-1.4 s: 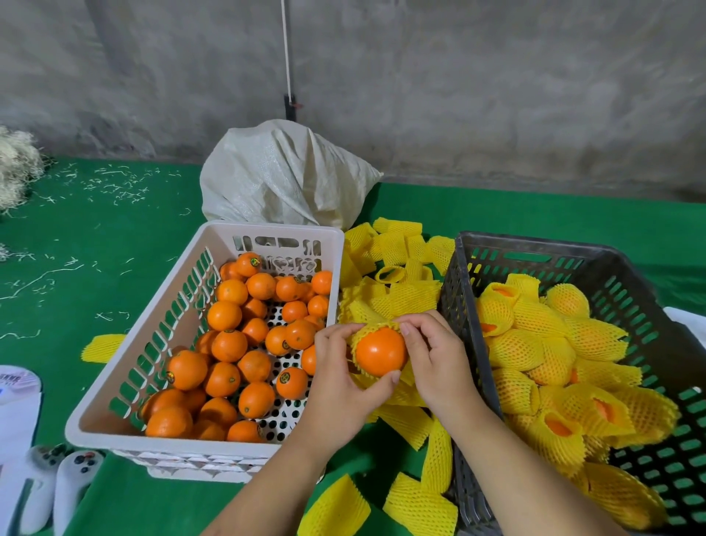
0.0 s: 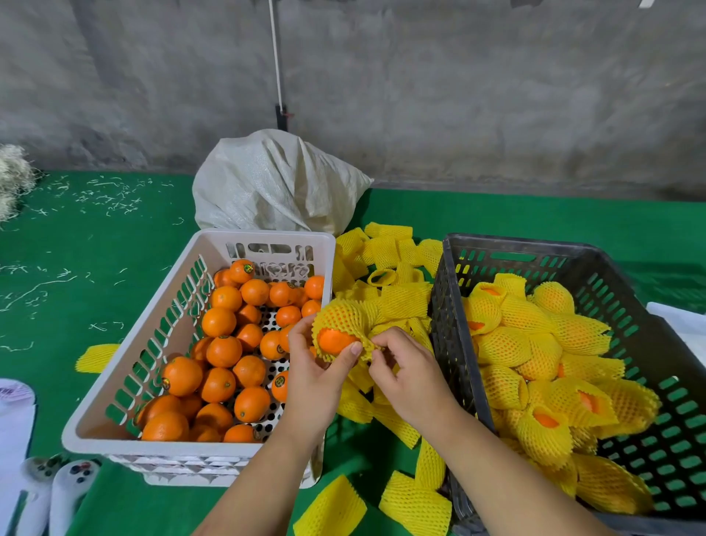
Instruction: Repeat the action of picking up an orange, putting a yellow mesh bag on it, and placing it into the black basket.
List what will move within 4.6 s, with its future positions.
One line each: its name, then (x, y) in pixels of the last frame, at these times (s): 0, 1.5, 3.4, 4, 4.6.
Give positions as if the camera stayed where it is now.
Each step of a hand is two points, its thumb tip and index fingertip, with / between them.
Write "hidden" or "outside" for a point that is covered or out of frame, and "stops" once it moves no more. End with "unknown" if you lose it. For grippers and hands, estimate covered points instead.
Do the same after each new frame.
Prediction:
orange: (338, 335) (387, 214) (564, 339) stops
yellow foam mesh sleeve: (343, 320) (387, 211) (566, 339) stops
orange: (282, 386) hidden hidden hidden (307, 332)
yellow foam mesh sleeve: (431, 462) (431, 462) (425, 462) (361, 383) (380, 354)
left hand: (359, 343)/(323, 315) (400, 264)/(343, 174) (291, 418)/(291, 364) (296, 416)/(300, 378) (333, 334)/(315, 310)
right hand: (373, 351)/(372, 345) (428, 196)/(409, 167) (417, 442)/(423, 432) (369, 372)/(353, 361) (395, 343)/(380, 333)

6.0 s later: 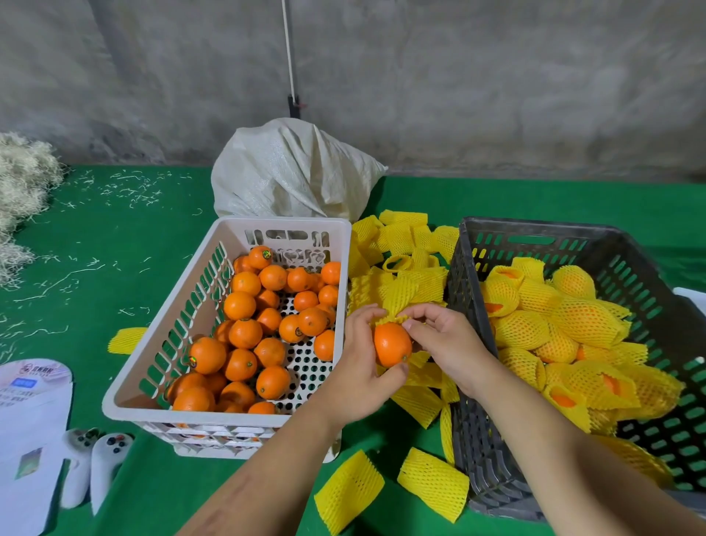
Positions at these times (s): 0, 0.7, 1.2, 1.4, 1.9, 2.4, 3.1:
orange: (392, 343) (378, 331) (388, 333) (383, 331) (384, 326) (377, 326) (377, 315)
yellow foam mesh sleeve: (397, 304) (399, 308) (388, 308) (383, 299) (380, 307) stops
left hand: (409, 360)/(386, 311) (402, 338)/(367, 303) (401, 345)/(379, 303) (399, 343)/(370, 304) (394, 340)/(367, 296) (392, 331)/(357, 299) (389, 329)/(356, 293)
right hand: (403, 321)/(396, 317) (413, 311)/(406, 307) (410, 312)/(398, 310) (410, 311)/(402, 307) (405, 318)/(399, 306) (405, 322)/(397, 302) (396, 336)/(401, 319)

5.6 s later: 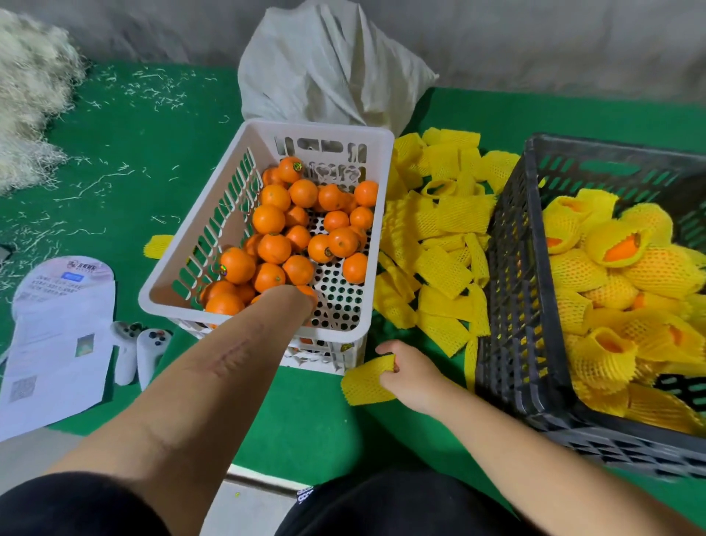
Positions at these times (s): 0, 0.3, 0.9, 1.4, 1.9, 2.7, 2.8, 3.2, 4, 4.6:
orange: hidden hidden (421, 243) (427, 241) (444, 268) (432, 250) (429, 245) (409, 231) (425, 235) (415, 234)
yellow foam mesh sleeve: (368, 380) (399, 329) (454, 240) (461, 240) (449, 223) (444, 208) (444, 200) (434, 196) (428, 211) (425, 220)
right hand: (384, 374)/(377, 350) (421, 322)/(405, 307) (448, 263)/(443, 236) (457, 245)/(460, 230) (436, 248)/(446, 243) (443, 238)/(444, 233) (447, 234)/(448, 230) (431, 252)/(435, 239) (455, 241)/(444, 216) (441, 265)/(441, 242)

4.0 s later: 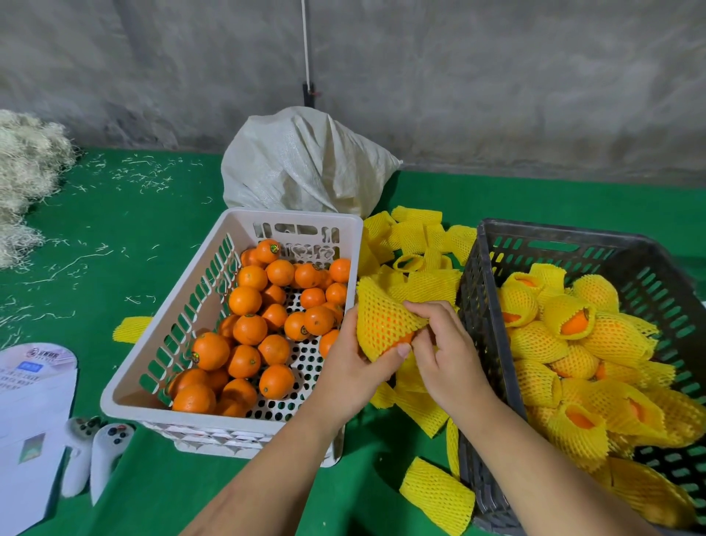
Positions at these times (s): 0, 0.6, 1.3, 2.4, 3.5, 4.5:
orange: (389, 328) (381, 326) (401, 318) (482, 289) hidden hidden
yellow foam mesh sleeve: (385, 317) (384, 322) (401, 317) (478, 288) hidden hidden
orange: (277, 382) (277, 382) (277, 382) (277, 382) hidden (331, 320)
yellow foam mesh sleeve: (383, 396) (383, 396) (383, 396) (383, 396) (383, 396) (375, 356)
left hand: (407, 341)/(382, 298) (406, 348)/(367, 301) (403, 355)/(379, 299) (347, 312)/(344, 297) (298, 399)/(308, 363) (350, 331)/(319, 290)
right hand: (421, 327)/(408, 303) (410, 349)/(407, 329) (388, 333)/(394, 298) (519, 267)/(495, 264) (378, 413)/(368, 388) (389, 355)/(369, 339)

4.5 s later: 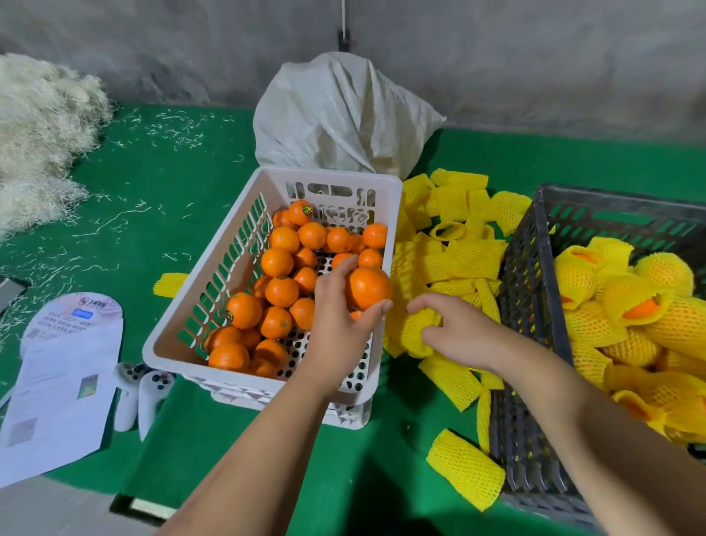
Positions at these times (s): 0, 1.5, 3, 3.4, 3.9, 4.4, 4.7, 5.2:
orange: (368, 288) (442, 327) (409, 296) (433, 294) (421, 299) (432, 307) (427, 294) (404, 283)
yellow foam mesh sleeve: (418, 330) (439, 277) (428, 271) (432, 273) (418, 279) (429, 290) (424, 286) (404, 281)
left hand: (387, 301)/(356, 255) (451, 315)/(448, 311) (432, 303)/(404, 263) (443, 310)/(416, 262) (435, 301)/(404, 272) (435, 303)/(420, 282) (428, 311)/(405, 287) (413, 305)/(389, 262)
right hand: (427, 329)/(406, 310) (449, 300)/(447, 291) (458, 305)/(446, 293) (463, 302)/(457, 272) (444, 314)/(446, 280) (465, 297)/(450, 272) (440, 319)/(449, 271) (438, 319)/(428, 276)

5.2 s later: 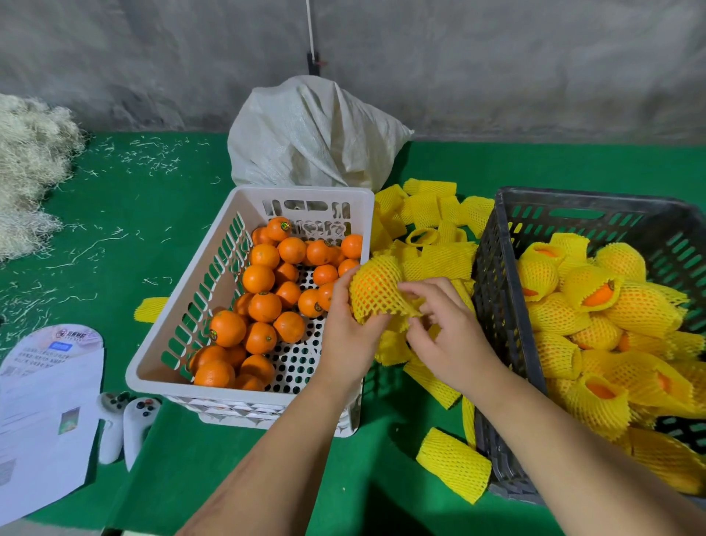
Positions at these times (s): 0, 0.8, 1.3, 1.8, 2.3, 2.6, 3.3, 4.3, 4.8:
orange: (377, 287) (413, 294) (468, 296) hidden hidden hidden hidden hidden hidden
yellow foam mesh sleeve: (379, 286) (414, 291) (466, 293) (519, 233) stops
orange: (328, 296) (328, 296) (328, 296) (328, 296) (328, 296) (337, 295) (337, 292) (402, 315) (417, 327)
yellow foam mesh sleeve: hidden hidden (387, 339) (387, 339) (387, 339) (387, 339) (378, 332) (430, 333) (425, 301)
left hand: (388, 308)/(363, 269) (417, 302)/(402, 276) (386, 297)/(382, 271) (348, 338)/(349, 318) (354, 331)/(341, 287) (345, 322)/(334, 283) (349, 304)/(333, 274) (424, 330)/(402, 287) (431, 331)/(426, 302)
right hand: (411, 318)/(399, 279) (393, 315)/(412, 262) (455, 270)/(462, 255) (539, 229)/(577, 204) (453, 278)/(460, 222) (416, 332)/(411, 304) (384, 333)/(390, 331) (431, 305)/(429, 326) (432, 307)/(429, 296)

